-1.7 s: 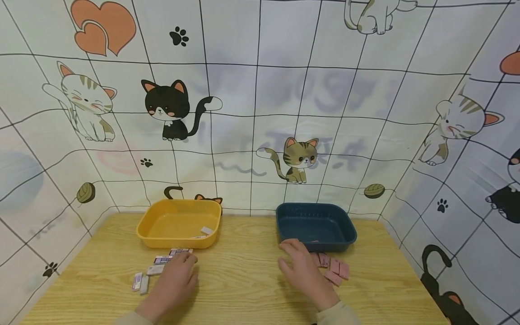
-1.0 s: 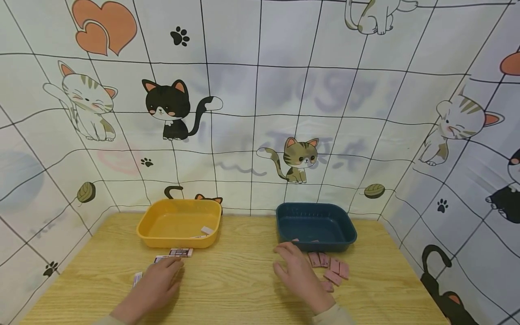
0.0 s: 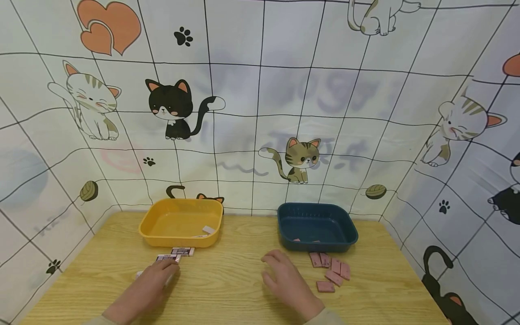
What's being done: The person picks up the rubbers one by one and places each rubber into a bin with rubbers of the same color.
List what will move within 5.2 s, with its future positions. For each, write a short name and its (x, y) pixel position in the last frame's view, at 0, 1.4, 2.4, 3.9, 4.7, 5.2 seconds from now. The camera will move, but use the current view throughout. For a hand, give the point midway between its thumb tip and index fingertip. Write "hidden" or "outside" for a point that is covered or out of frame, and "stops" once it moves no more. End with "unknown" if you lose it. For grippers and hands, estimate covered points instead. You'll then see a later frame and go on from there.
white eraser: (170, 277) (176, 265) (192, 238) (199, 232) (200, 232) (194, 232)
left hand: (179, 275) (182, 262) (194, 235) (198, 228) (195, 225) (197, 222)
right hand: (266, 266) (253, 274) (249, 272) (244, 268) (248, 269) (252, 268)

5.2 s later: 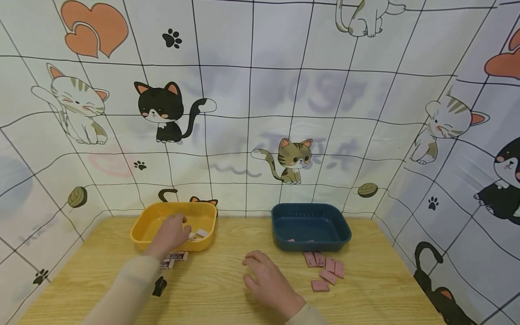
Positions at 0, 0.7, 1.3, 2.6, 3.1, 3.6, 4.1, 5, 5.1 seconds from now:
left hand: (190, 225) (202, 237) (209, 246) (231, 269) (235, 270) (236, 270) (244, 273) (255, 278) (256, 278)
right hand: (247, 270) (257, 264) (266, 263) (303, 262) (305, 263) (309, 268) (313, 271) (305, 258) (305, 255)

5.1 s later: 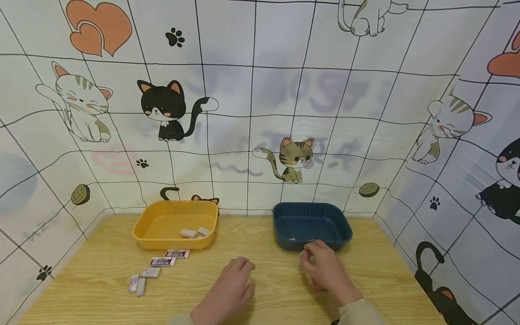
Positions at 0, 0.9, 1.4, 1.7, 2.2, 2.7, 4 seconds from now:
pink eraser: (310, 256) (312, 234) (315, 231) (314, 231) (314, 236) stops
left hand: (257, 276) (271, 276) (276, 275) (276, 276) (266, 275) (250, 271) (208, 268)
right hand: (306, 254) (315, 235) (318, 233) (319, 233) (320, 232) (309, 236) (284, 255)

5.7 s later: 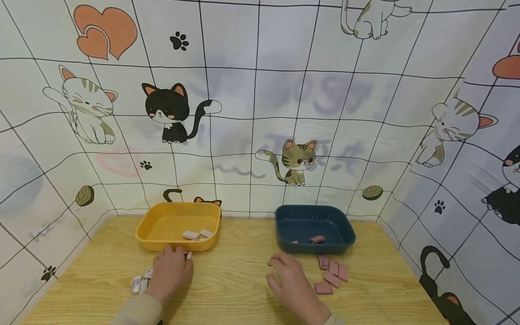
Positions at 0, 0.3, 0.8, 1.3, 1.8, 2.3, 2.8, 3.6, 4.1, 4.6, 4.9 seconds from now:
white eraser with purple sleeve: (188, 255) (189, 255) (190, 254) (188, 257) (184, 257) (182, 251) (181, 241) (183, 229) hidden hidden hidden
left hand: (187, 260) (187, 258) (186, 258) (185, 259) (182, 260) (181, 255) (180, 245) (185, 235) (191, 236) (193, 238) (196, 237)
right hand: (270, 271) (267, 273) (258, 280) stops

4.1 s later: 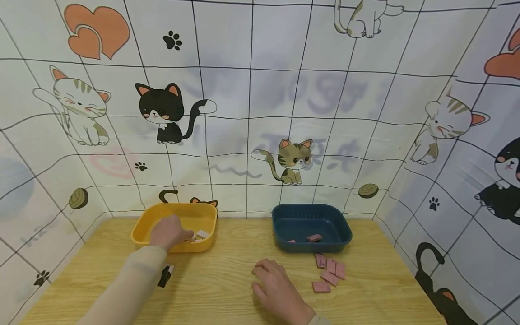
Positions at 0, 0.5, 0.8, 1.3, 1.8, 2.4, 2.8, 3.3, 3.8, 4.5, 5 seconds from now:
left hand: (187, 237) (190, 239) (192, 238) (190, 234) (185, 235) (177, 236) (181, 237) (187, 238) (193, 242) (209, 256) (219, 266)
right hand: (255, 280) (254, 279) (254, 279) (257, 279) (258, 277) (268, 267) (275, 264) (282, 260) (289, 258) (301, 260) (316, 262)

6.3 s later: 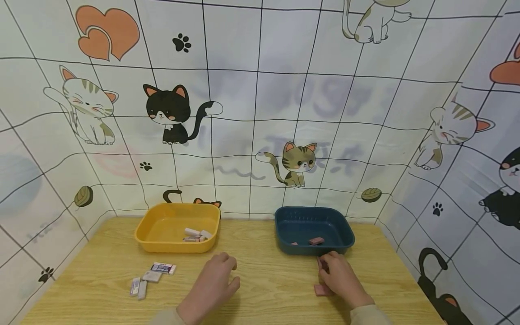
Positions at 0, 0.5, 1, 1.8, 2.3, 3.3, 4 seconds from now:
pink eraser with dark markings: (323, 265) (321, 265) (320, 266) (320, 266) (324, 257) (332, 238) (333, 234)
left hand: (240, 277) (249, 281) (261, 285) (272, 286) stops
right hand: (325, 267) (324, 270) (324, 270) (325, 270) (329, 263) (335, 243) (337, 237)

